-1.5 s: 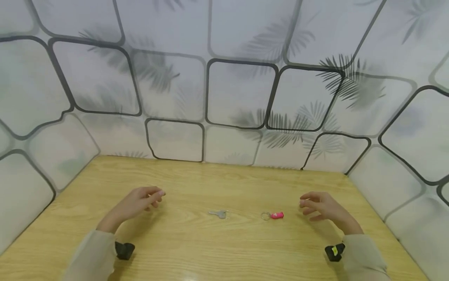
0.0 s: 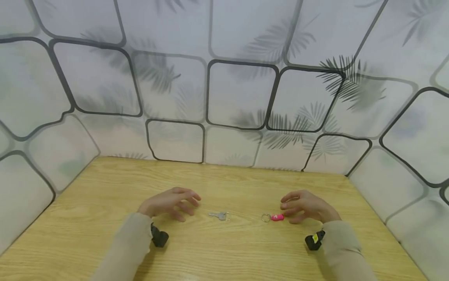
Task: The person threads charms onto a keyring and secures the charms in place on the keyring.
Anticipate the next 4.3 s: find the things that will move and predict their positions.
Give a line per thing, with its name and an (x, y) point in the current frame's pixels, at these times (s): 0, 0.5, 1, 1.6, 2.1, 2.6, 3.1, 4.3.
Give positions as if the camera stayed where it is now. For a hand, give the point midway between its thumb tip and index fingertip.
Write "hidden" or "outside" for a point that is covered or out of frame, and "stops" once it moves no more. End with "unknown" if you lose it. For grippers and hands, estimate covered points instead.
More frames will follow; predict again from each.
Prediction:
left hand: (197, 197) (205, 197) (214, 202) (216, 212) (216, 215) (216, 214) (214, 213) (215, 205)
right hand: (281, 205) (278, 208) (276, 209) (276, 211) (276, 216) (276, 216) (278, 216) (277, 212)

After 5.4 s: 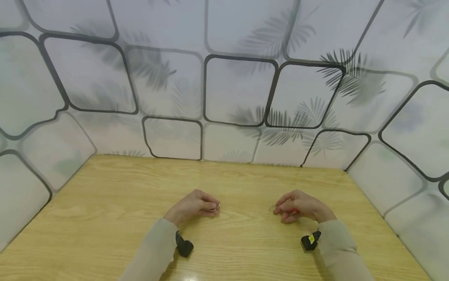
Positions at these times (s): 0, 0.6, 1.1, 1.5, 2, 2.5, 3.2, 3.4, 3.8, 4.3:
silver key with small ring: (214, 208) (213, 209) (214, 210) (214, 211) (216, 212) (218, 213) (226, 213) (229, 213) (231, 217) (234, 216)
pink charm with keyring: (289, 212) (287, 211) (286, 212) (288, 213) (283, 215) (282, 215) (272, 218) (268, 218) (265, 218) (259, 221)
left hand: (218, 205) (217, 206) (217, 207) (217, 207) (219, 208) (220, 208) (227, 208) (231, 207) (234, 209) (237, 209)
right hand: (277, 207) (272, 206) (275, 204) (273, 207) (266, 207) (265, 208) (257, 212) (254, 213) (250, 213) (245, 215)

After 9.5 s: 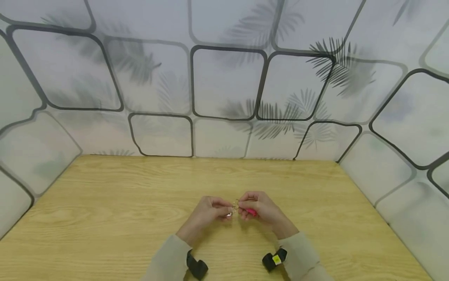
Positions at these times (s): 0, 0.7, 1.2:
silver key with small ring: (229, 214) (222, 201) (222, 193)
pink charm with keyring: (250, 211) (251, 199) (252, 192)
left hand: (232, 208) (218, 198) (213, 190)
right hand: (238, 205) (251, 197) (252, 191)

